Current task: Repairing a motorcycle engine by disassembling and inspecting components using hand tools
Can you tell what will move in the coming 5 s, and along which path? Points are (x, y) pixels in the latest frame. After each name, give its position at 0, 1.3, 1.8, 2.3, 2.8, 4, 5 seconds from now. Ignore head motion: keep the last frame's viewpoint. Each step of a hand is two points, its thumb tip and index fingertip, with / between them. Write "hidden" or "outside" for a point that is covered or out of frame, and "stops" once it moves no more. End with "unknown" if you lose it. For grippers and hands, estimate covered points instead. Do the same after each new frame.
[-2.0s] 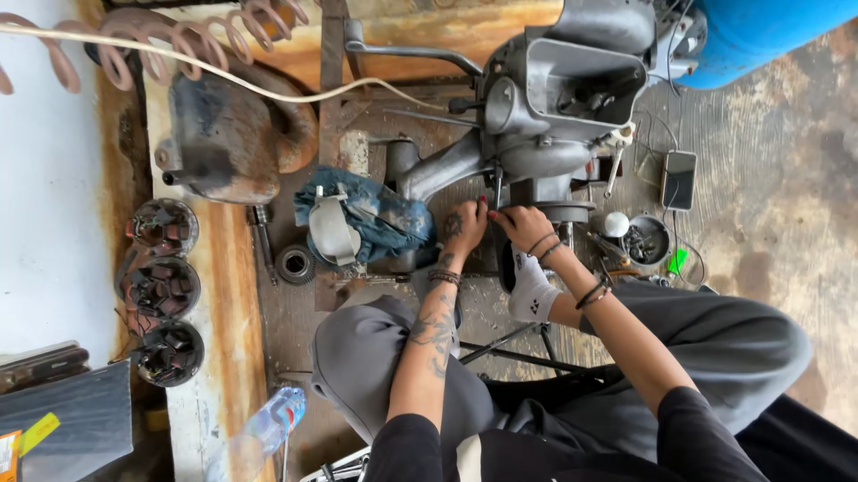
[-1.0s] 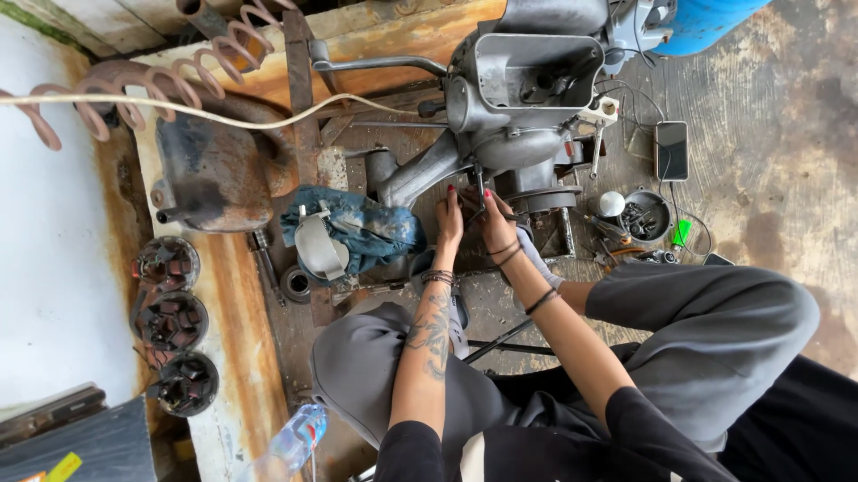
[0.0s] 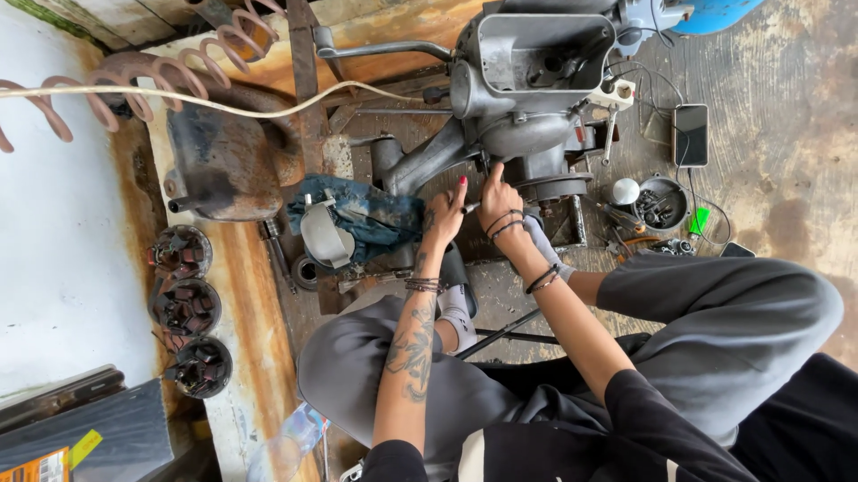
Y-shaped socket wrench: (480, 204) (488, 189) (487, 194) stops
left hand: (465, 182)/(457, 217) (475, 191)/(460, 206) (467, 171)/(465, 192) (480, 197)/(471, 215) (481, 207)/(480, 222) (498, 169)/(489, 166) (501, 165)/(495, 167)
right hand: (482, 199)/(499, 171) (497, 178)/(496, 192) (485, 180)/(489, 155) (484, 206)/(501, 169) (498, 196)/(494, 186) (511, 210)/(506, 212) (495, 197)/(492, 204)

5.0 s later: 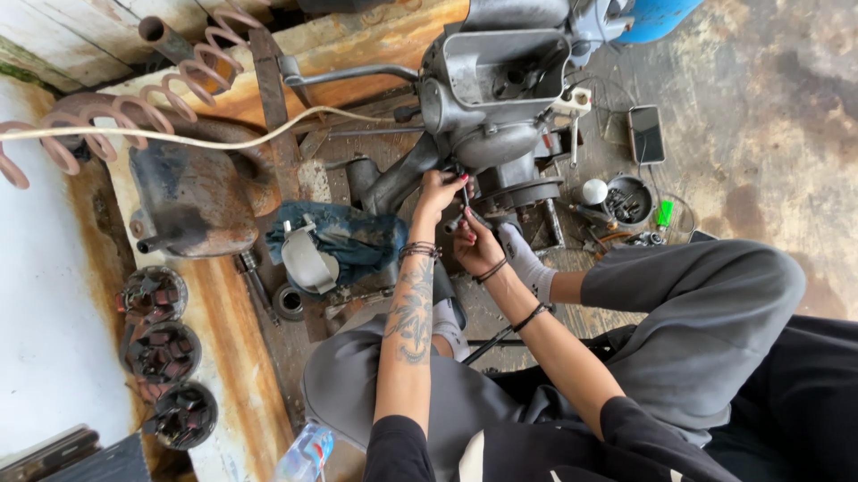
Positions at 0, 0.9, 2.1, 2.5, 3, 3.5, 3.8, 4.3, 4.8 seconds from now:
left hand: (472, 175)/(466, 177) (473, 180)/(464, 184) (481, 194)/(458, 182) (474, 187)/(460, 179) (480, 188)/(467, 189) (472, 187)/(462, 182) (474, 184)/(457, 183) (463, 184)/(455, 181) (473, 188)/(459, 185)
right hand: (469, 207)/(467, 213) (475, 206)/(475, 206) (469, 224)/(478, 210) (471, 221)/(461, 224) (481, 219)/(485, 209) (477, 214)/(478, 209) (467, 214)/(469, 192) (467, 239)/(463, 230) (469, 220)/(489, 201)

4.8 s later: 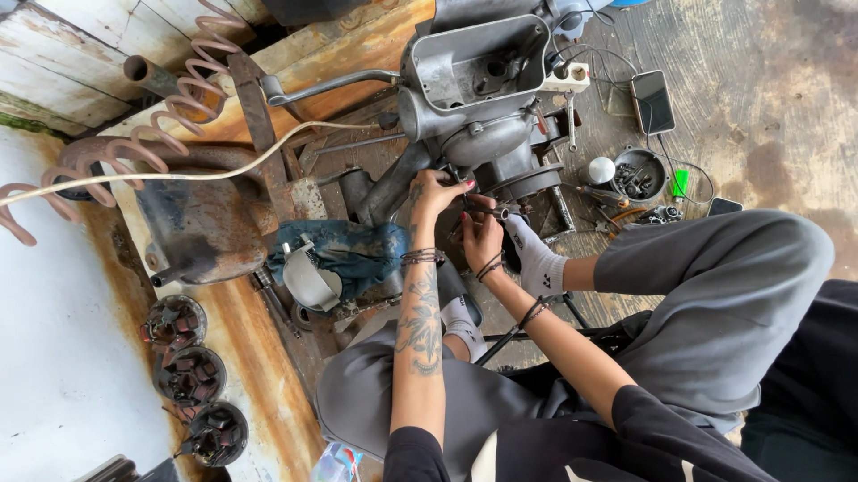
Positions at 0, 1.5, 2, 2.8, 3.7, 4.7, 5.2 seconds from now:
right hand: (467, 216)/(485, 195) (464, 212)/(465, 203) (481, 226)/(475, 221) (464, 243)/(474, 216) (481, 221)/(485, 210) (462, 213)/(466, 214) (474, 236)/(465, 205)

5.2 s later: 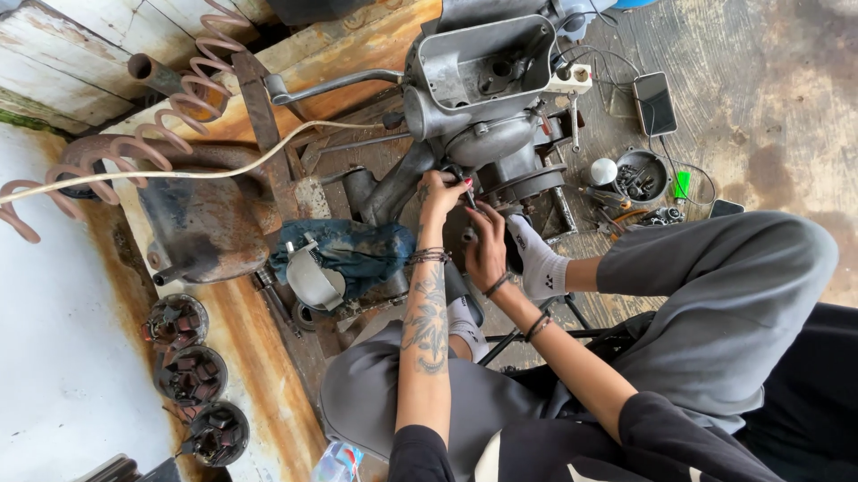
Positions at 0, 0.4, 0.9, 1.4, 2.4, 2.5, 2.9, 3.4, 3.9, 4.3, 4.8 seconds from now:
right hand: (475, 235)/(467, 205) (472, 207)/(482, 195) (452, 248)/(455, 209) (475, 234)/(463, 222) (475, 248)/(468, 252) (477, 239)/(476, 225) (451, 245)/(465, 199) (476, 237)/(472, 233) (457, 251)/(471, 208) (494, 230)/(493, 225) (458, 257)/(446, 230)

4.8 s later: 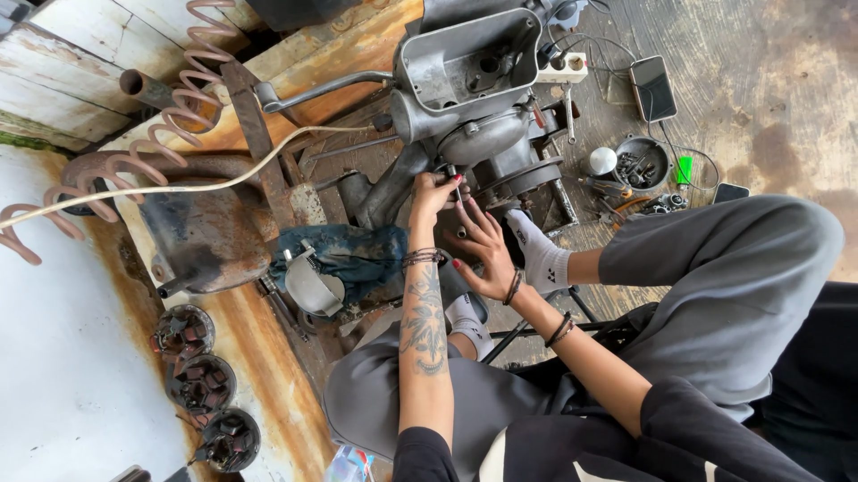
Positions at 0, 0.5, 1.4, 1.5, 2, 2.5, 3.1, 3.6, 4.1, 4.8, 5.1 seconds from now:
Y-shaped socket wrench: (465, 198) (459, 204) (460, 209) (465, 209) (469, 207) (466, 208) (461, 214) (450, 210) (460, 226) (465, 282) (488, 310)
round metal clutch cover: (481, 137) (481, 137) (481, 137) (481, 137) (481, 137) (482, 140) (484, 146) (467, 162) (476, 192) (488, 246) (547, 303)
left hand: (465, 176)/(456, 179) (470, 170)/(455, 170) (443, 168)/(460, 173) (449, 167)/(450, 178) (462, 180)/(444, 184) (461, 172)/(455, 174) (456, 177)/(455, 179) (436, 180)/(445, 182) (437, 190)/(451, 188) (439, 233)/(448, 224) (482, 270)/(492, 262)
right hand: (452, 260)/(440, 233) (515, 111)/(536, 102) (470, 198)/(471, 208) (473, 205)/(476, 217) (466, 212)/(476, 200) (524, 130)/(541, 119) (528, 145)/(538, 137) (513, 134)/(521, 130) (521, 182)/(516, 170) (539, 241)/(531, 227) (626, 288)/(604, 257)

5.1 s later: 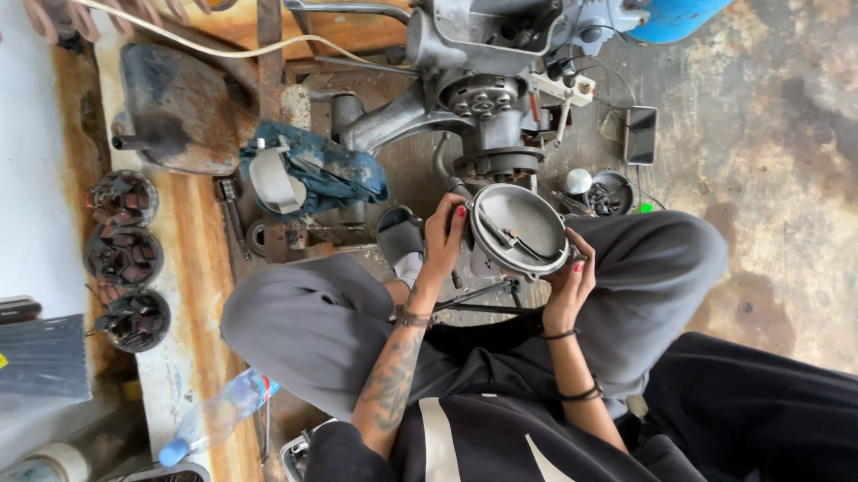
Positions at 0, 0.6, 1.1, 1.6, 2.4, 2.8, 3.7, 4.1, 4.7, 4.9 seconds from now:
Y-shaped socket wrench: (456, 248) (475, 308) (365, 353) (308, 302) (310, 269) (320, 259) (452, 273) (532, 303) (546, 364) (571, 349)
round metal clutch cover: (517, 229) (541, 302) (569, 279) (450, 241) (421, 184) (395, 172) stops
small metal bolt: hidden hidden hidden hidden hidden (281, 257) (393, 210) (450, 278) (447, 345) (405, 318)
left hand: (463, 208)/(474, 206) (475, 301)/(483, 284) (329, 313)/(355, 311) (245, 270)/(276, 268) (265, 294)/(270, 279) (277, 264)/(296, 256) (394, 224)/(406, 209) (480, 291)/(469, 266) (444, 340)/(457, 327) (396, 319)/(413, 304)
right hand: (585, 262)/(574, 233) (571, 311)/(572, 294) (598, 298)/(612, 286) (479, 262)/(489, 242) (442, 214)/(456, 209) (437, 202)/(438, 207) (452, 302)/(443, 247) (537, 301)/(514, 290) (553, 357)/(531, 339) (571, 352)/(548, 337)

